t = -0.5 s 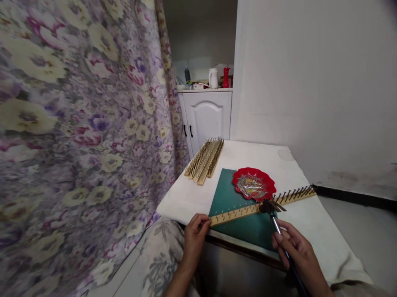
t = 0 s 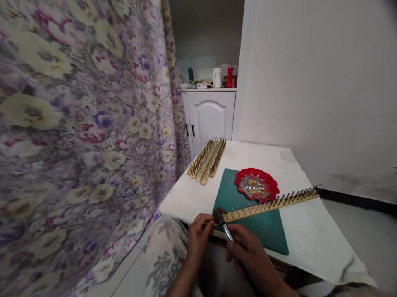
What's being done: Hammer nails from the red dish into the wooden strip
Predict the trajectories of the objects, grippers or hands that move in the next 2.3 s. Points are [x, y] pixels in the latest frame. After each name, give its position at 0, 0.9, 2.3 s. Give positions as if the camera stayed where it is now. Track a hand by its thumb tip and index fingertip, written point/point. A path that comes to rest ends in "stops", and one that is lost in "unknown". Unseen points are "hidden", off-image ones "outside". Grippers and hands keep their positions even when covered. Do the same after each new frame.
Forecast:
claw hammer: [226, 229] [224, 227] [311, 230]
left hand: [213, 221]/[215, 223] [213, 222]/[216, 223] [200, 205]/[196, 199]
right hand: [228, 240]/[224, 232] [225, 238]/[222, 232] [314, 241]/[315, 233]

